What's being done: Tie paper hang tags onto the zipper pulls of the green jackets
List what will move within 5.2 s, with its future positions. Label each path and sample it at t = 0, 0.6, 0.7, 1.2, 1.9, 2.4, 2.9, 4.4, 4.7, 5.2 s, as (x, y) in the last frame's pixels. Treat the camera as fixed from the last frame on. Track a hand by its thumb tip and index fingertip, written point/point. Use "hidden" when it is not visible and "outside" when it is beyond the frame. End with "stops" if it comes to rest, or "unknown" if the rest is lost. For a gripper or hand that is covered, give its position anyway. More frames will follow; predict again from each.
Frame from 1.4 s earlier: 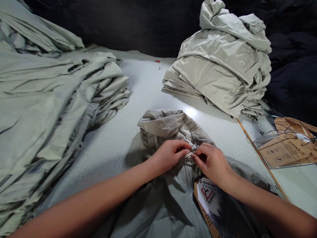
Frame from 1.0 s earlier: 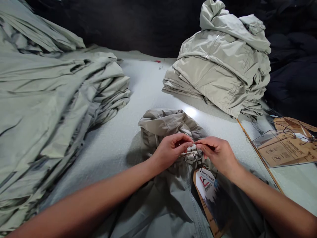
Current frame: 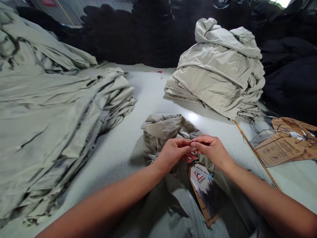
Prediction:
forest-print paper hang tag bundle: (205, 193) (206, 192) (206, 192) (205, 192) (198, 175) stops
left hand: (199, 148)/(197, 149) (199, 148)/(198, 152) (199, 148)/(198, 153) (197, 146)/(195, 149) (196, 148)/(191, 153) (188, 150)/(188, 151) (188, 146)/(191, 144) (193, 146)/(193, 145) stops
right hand: (191, 145)/(190, 144) (194, 147)/(190, 144) (194, 148)/(190, 145) (195, 144)/(194, 143) (191, 155)/(188, 155) (189, 155)/(187, 155) (192, 146)/(191, 145) (193, 146)/(193, 149) (193, 147)/(193, 149) (193, 146)/(194, 147)

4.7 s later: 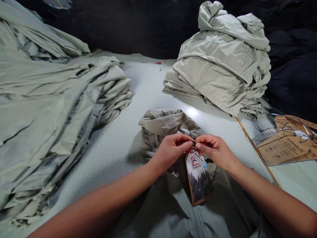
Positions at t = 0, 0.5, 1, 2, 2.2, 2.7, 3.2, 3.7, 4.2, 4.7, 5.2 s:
light green hooded jacket: (178, 192) (178, 192) (178, 192) (178, 192) (178, 192) (178, 192) (178, 192) (178, 192) (178, 192) (178, 192) (185, 209)
forest-print paper hang tag bundle: (199, 176) (197, 174) (196, 177) (195, 178) (193, 179) (187, 175) (181, 175) (185, 177) (184, 181) (184, 175) (187, 148)
left hand: (195, 144)/(195, 143) (194, 145)/(194, 144) (193, 141)/(191, 141) (196, 141)/(195, 140) (196, 140)/(195, 140) (195, 140)/(194, 139) (194, 141)/(192, 139) (197, 143)/(192, 141) (196, 142)/(191, 140) (178, 156)/(180, 159) (169, 166)/(170, 163)
right hand: (194, 145)/(195, 146) (195, 144)/(195, 144) (191, 150)/(193, 147) (191, 149)/(190, 155) (191, 150)/(190, 158) (191, 147)/(191, 149) (193, 148)/(191, 153) (192, 146)/(194, 153) (189, 153)/(189, 159) (194, 156)/(191, 150) (198, 141)/(203, 140)

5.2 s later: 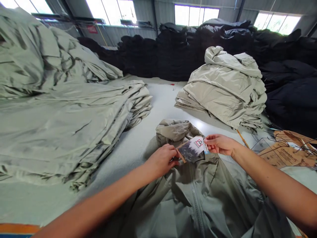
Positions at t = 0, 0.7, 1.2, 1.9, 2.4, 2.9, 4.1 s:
light green hooded jacket: (188, 192) (186, 184) (192, 187) (187, 165) (185, 146) (219, 76) (228, 85)
left hand: (177, 163)/(178, 161) (184, 142)/(186, 146) unknown
right hand: (201, 144)/(206, 143) (191, 149)/(190, 148) (260, 233)/(234, 171) (223, 120)/(224, 118) (220, 151)/(215, 136) (272, 48)/(280, 42) (127, 146)/(119, 137)

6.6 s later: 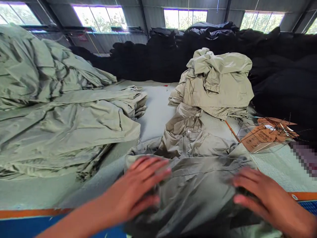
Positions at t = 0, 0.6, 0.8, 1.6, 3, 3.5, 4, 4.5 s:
light green hooded jacket: (191, 175) (188, 159) (175, 155) stops
forest-print paper hang tag bundle: hidden hidden hidden (262, 133) (265, 132) (257, 131) (235, 129) (193, 151)
left hand: (156, 199)/(171, 173) (188, 151)/(193, 135) (195, 154)/(200, 139) (263, 142)/(262, 136) (267, 135)/(262, 132) (256, 120)/(257, 118) (233, 125)/(237, 117) (194, 145)/(198, 140)

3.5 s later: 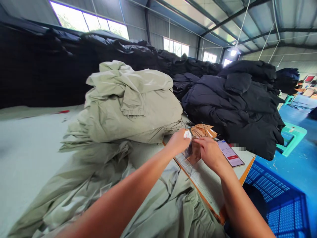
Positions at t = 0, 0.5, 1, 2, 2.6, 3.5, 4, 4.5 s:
forest-print paper hang tag bundle: (192, 149) (163, 172) outside outside outside outside outside outside
left hand: (187, 140)/(189, 136) (157, 172)/(162, 153) outside/(108, 226) (80, 218)/(89, 227) (86, 222)/(89, 234) (90, 221)/(90, 235) (83, 220)/(89, 228) (84, 219)/(89, 223)
right hand: (201, 145)/(193, 141) (167, 157)/(163, 149) (76, 215)/(91, 210) outside outside outside outside outside

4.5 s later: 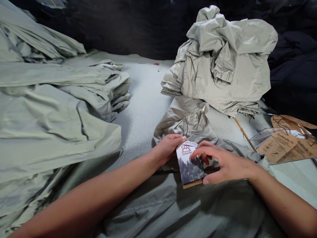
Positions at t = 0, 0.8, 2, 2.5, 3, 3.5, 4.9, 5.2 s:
light green hooded jacket: (179, 193) (179, 193) (179, 193) (181, 178) (181, 163) (181, 162) stops
forest-print paper hang tag bundle: (190, 163) (201, 159) (200, 174) (203, 174) (199, 167) (200, 169) (201, 165) (201, 166)
right hand: (207, 185)/(191, 159) (217, 131)/(211, 146) (210, 138)/(200, 140) (199, 139)/(198, 139) (196, 137)/(191, 139) (201, 136)/(201, 141) (208, 138)/(208, 142) (204, 136)/(205, 140)

